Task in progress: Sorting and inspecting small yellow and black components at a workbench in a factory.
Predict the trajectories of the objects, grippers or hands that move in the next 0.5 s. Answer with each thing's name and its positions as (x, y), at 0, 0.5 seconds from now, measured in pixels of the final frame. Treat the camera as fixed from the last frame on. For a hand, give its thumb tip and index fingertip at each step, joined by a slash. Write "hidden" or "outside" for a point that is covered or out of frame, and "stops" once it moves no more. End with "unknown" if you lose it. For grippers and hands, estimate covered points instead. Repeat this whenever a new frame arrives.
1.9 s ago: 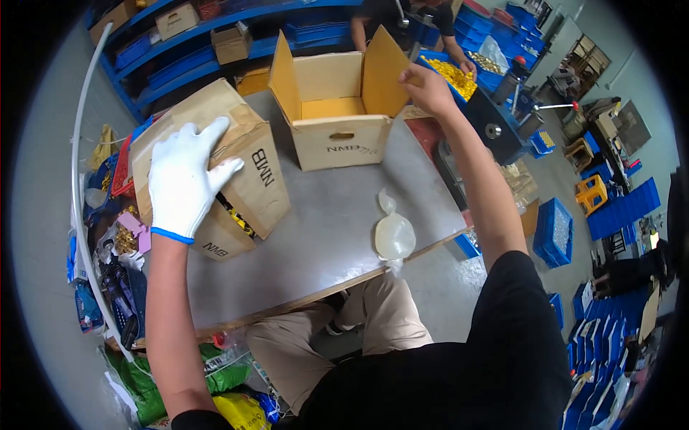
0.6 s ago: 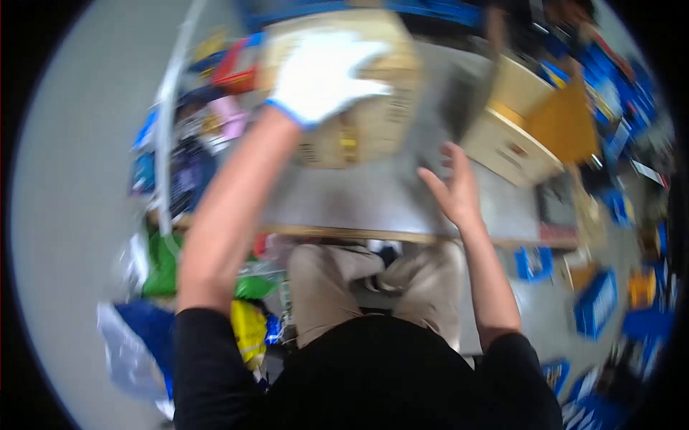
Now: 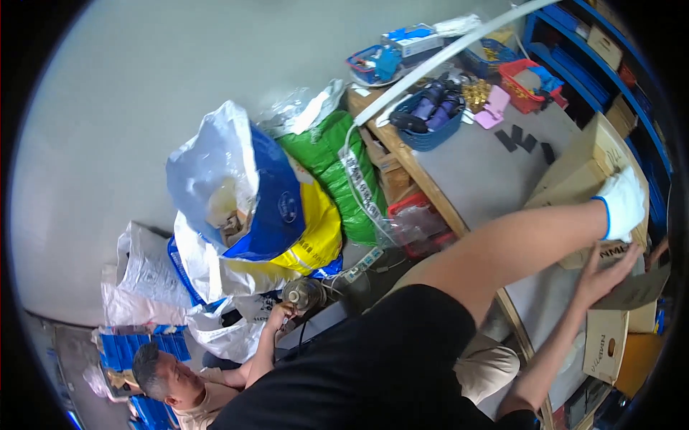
left hand: (626, 241)/(626, 208) (622, 218)/(624, 197)
right hand: (603, 238)/(636, 241) (619, 226)/(640, 199)

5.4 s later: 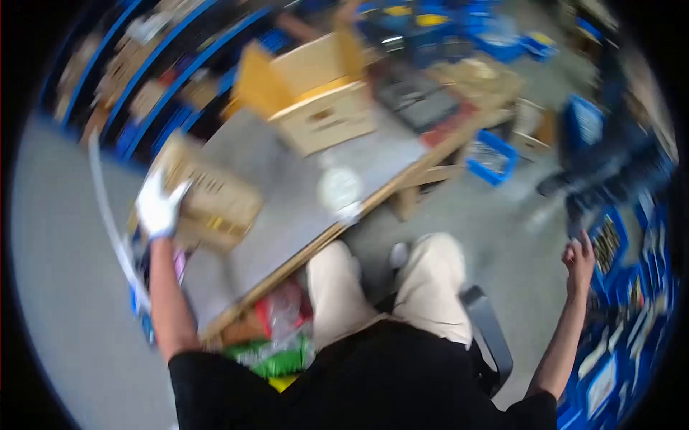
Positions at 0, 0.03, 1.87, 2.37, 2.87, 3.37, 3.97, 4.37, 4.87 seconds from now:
taped NMB cardboard box of yellow and black parts: (205, 197) (201, 198) hidden hidden hidden (200, 209) (197, 203) (199, 207) (192, 203)
right hand: (574, 239)/(579, 228) (567, 233)/(573, 222) (460, 240)/(488, 211) (489, 272)/(515, 263) (489, 263)/(509, 258) (490, 275)/(509, 267) (489, 278)/(508, 270) (500, 287)/(515, 277) (510, 282)/(520, 272)

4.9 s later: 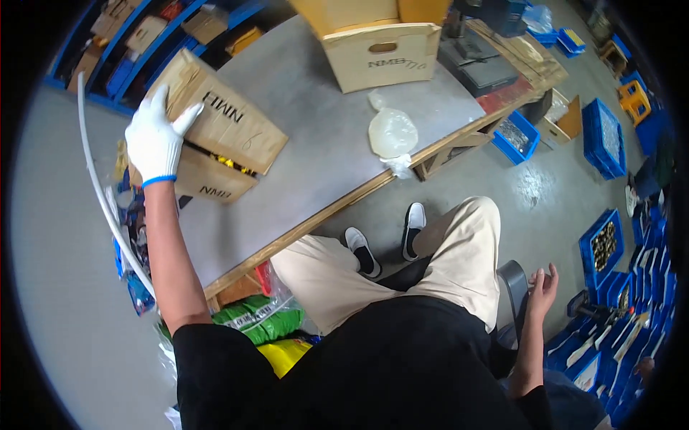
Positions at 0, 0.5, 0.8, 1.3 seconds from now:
right hand: (539, 269)/(547, 262) (542, 270)/(551, 262) (498, 203)/(505, 185) (377, 106)/(395, 94)

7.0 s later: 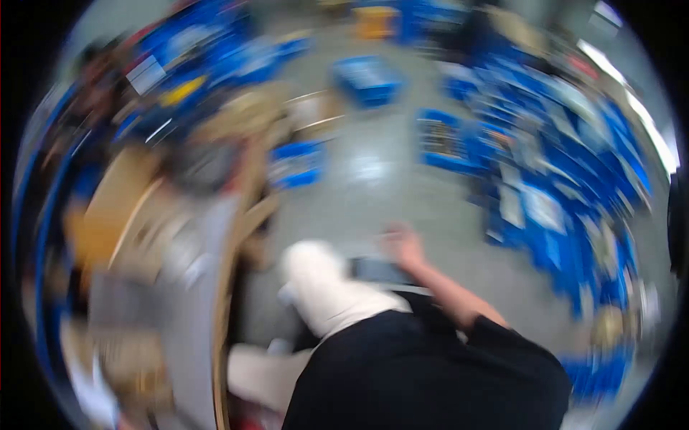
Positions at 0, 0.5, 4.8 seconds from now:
right hand: (390, 242)/(396, 232) (404, 226)/(405, 215) (528, 81)/(544, 94)

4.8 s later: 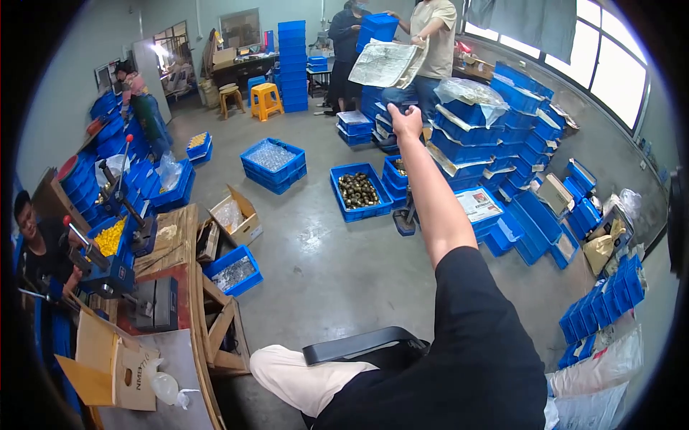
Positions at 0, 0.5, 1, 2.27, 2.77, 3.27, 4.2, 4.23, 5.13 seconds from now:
newspaper sheet with blue stripe: (384, 63) (384, 63) (329, 101) (281, 276) (259, 286) (260, 311) (170, 427) outside outside
plain newspaper sheet: (416, 64) (416, 64) (401, 74) (257, 234) (238, 266) (280, 283) stops
right hand: (387, 107)/(409, 107) (380, 112)/(404, 117) (356, 120)/(360, 121) (293, 226)/(294, 219) (273, 246)/(276, 244) (274, 280)/(281, 282) (123, 356)/(120, 355) (126, 364)/(122, 362) outside

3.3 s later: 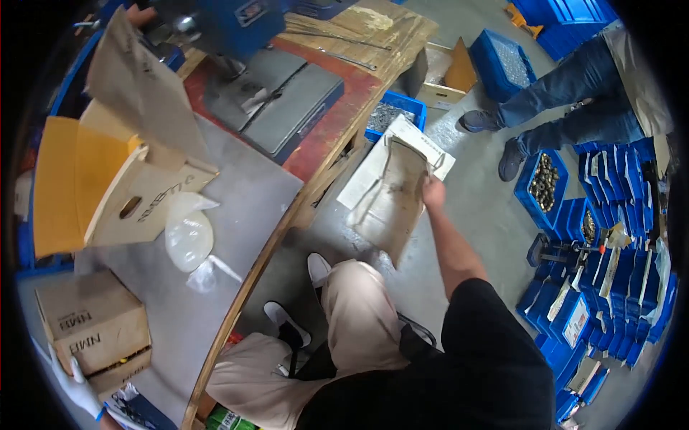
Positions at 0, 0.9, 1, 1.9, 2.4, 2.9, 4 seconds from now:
taped NMB cardboard box of yellow and black parts: (94, 329) (85, 322) (85, 319) (83, 331) (84, 298) (85, 300) (95, 349)
newspaper sheet with blue stripe: (390, 199) (172, 366) (169, 368) (166, 390) (144, 377) (149, 386) (167, 367)
right hand: (425, 176)/(427, 182) (120, 349)/(110, 291) (125, 346)/(113, 292) (236, 341)/(243, 339) (177, 343)/(178, 333) (199, 333)/(203, 330) (222, 315)/(225, 303)

